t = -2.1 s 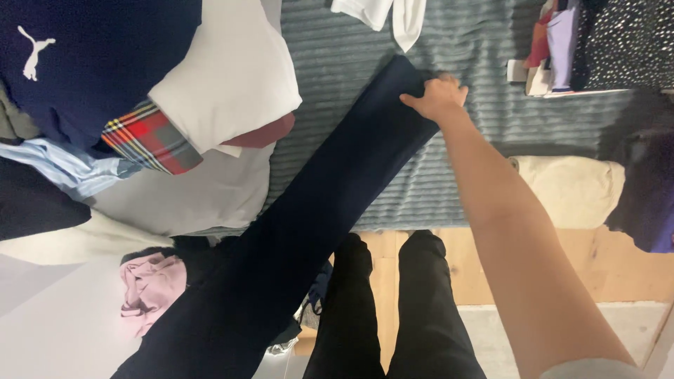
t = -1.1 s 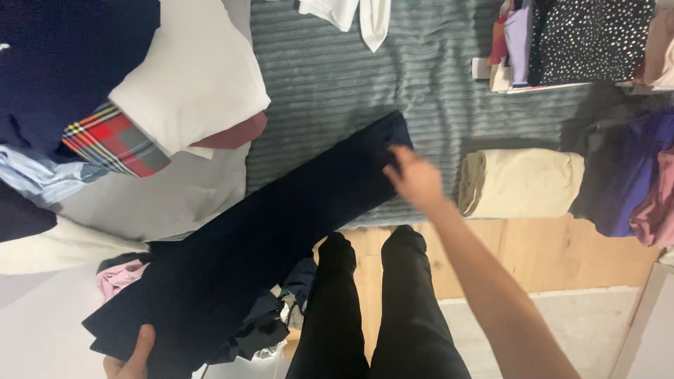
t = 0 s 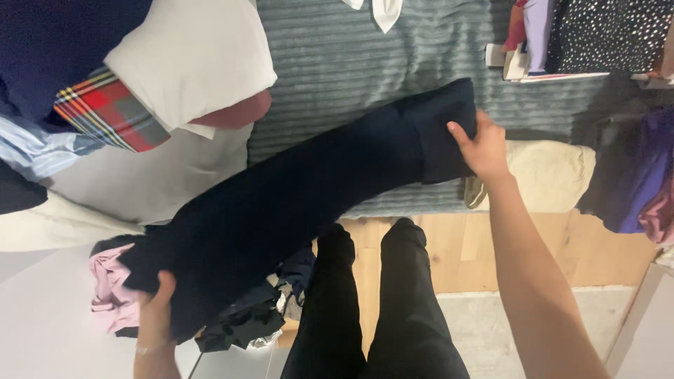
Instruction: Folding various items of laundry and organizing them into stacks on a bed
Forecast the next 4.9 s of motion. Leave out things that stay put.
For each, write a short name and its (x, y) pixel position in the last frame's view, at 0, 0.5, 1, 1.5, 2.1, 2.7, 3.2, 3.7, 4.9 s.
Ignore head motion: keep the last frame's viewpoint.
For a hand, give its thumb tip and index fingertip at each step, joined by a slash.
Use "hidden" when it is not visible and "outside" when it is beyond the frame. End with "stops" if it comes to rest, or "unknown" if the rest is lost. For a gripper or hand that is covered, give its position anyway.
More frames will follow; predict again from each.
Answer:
navy blue trousers: (295, 200) (280, 186) (279, 184) (280, 184) (314, 173) (346, 159) (350, 159) (340, 163) (335, 166)
left hand: (167, 272)/(168, 272) (179, 230)/(177, 227) (187, 225)/(181, 219) (186, 222)/(181, 216) (257, 199)/(254, 198) (321, 184)/(285, 151) (333, 165)/(335, 155) (318, 172)/(296, 167) (320, 168)/(295, 177)
right hand: (451, 123)/(466, 119) (345, 185)/(344, 163) (399, 174)/(410, 153) (385, 155)/(405, 141) (367, 185)/(378, 160) (385, 159)/(385, 139) (385, 175)/(387, 150) (323, 197)/(316, 189) (354, 180)/(381, 159)

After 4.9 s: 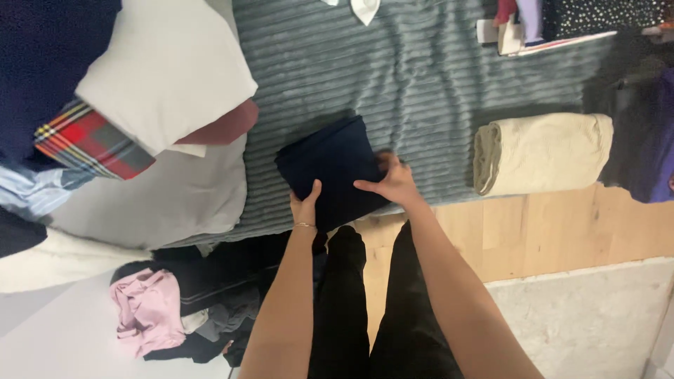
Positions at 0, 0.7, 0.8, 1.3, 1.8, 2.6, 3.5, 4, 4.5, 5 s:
navy blue trousers: (332, 172) (348, 207) (358, 214) (498, 205) (553, 162) (556, 157) (555, 164) stops
left hand: (316, 176)/(295, 187) (338, 207)/(318, 200) (359, 211)/(342, 196) (489, 225)/(478, 163) (525, 145)/(523, 110) (549, 183)/(545, 139) (534, 204)/(538, 149) (532, 205)/(536, 150) (537, 203)/(538, 149) (537, 203)/(540, 150)
right hand: (351, 183)/(378, 159) (371, 215)/(367, 212) (379, 228)/(374, 222) (478, 234)/(472, 230) (568, 178)/(532, 181) (554, 150)/(589, 121) (590, 124)/(588, 111) (572, 123)/(577, 115) (592, 118)/(596, 110) (590, 153)/(608, 125)

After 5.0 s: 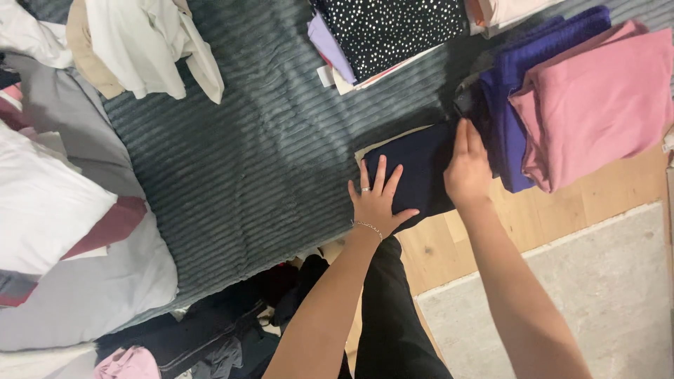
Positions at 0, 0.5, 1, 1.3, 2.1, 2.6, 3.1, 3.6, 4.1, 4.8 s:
white long-sleeved dress: (150, 44) (150, 44) (150, 44) (153, 82) (219, 169) (215, 205) outside hidden hidden hidden
left hand: (419, 212)/(402, 165) (399, 202)/(387, 164) (199, 87)/(186, 58) (185, 106)/(185, 108) (215, 188)/(199, 162) (226, 236)/(229, 231) outside unknown
right hand: (457, 153)/(462, 124) (400, 201)/(400, 176) (325, 225)/(318, 203) (325, 222)/(320, 208) (287, 229)/(275, 220) (296, 254)/(288, 233) (273, 273)/(255, 258) unknown

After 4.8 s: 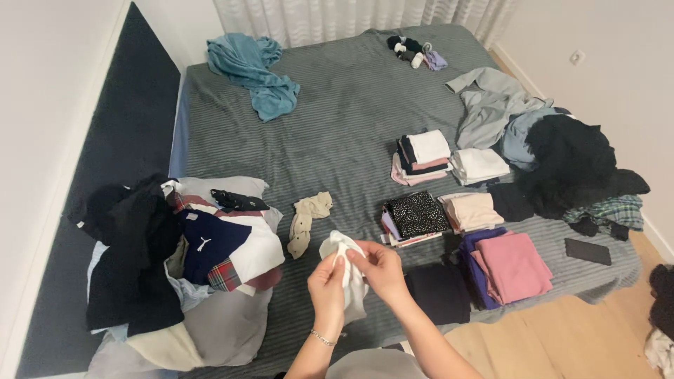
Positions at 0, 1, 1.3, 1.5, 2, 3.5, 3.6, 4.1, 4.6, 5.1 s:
white long-sleeved dress: (348, 272) (351, 303) (354, 285) (359, 270) (374, 275) (378, 245) (378, 230) (364, 218) (356, 281) (358, 274)
left hand: (344, 258)/(349, 249) (329, 273)/(344, 259) (325, 264)/(328, 248) (326, 254)/(333, 245) (353, 256)/(347, 245) (250, 303)/(238, 291) (234, 271)/(225, 266) (191, 278)/(193, 244) outside/(236, 364) (253, 378)/(263, 360)
right hand: (349, 253)/(348, 246) (363, 269)/(369, 266) (360, 259)/(359, 253) (370, 254)/(374, 250) (387, 253)/(401, 247) (397, 207)/(410, 210) (403, 194)/(412, 191) (404, 231)/(410, 236) (384, 358)/(370, 357) (298, 370)/(295, 329)

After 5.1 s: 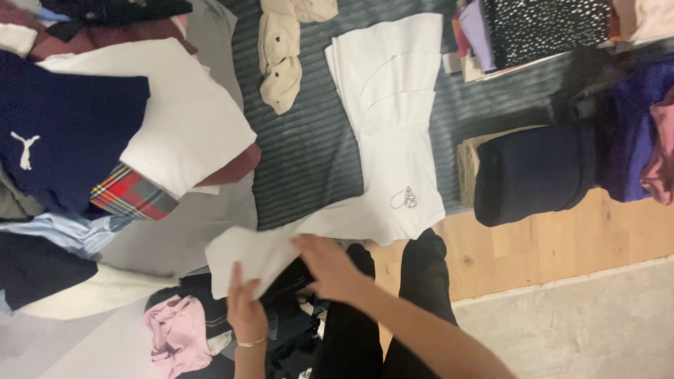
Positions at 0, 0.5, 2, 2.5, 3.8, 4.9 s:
white long-sleeved dress: (392, 137) (392, 142) (398, 152) (396, 151) (391, 143) (393, 134)
left hand: (250, 298)/(258, 279) (344, 225)/(344, 189) (376, 199)/(379, 186) (370, 195)/(365, 183) (389, 214)/(369, 214) (371, 199)/(349, 195)
right hand: (309, 289)/(297, 240) (428, 229)/(424, 213) (539, 247)/(537, 238) (494, 238)/(493, 237) (424, 206)/(441, 202) (442, 193)/(447, 187)

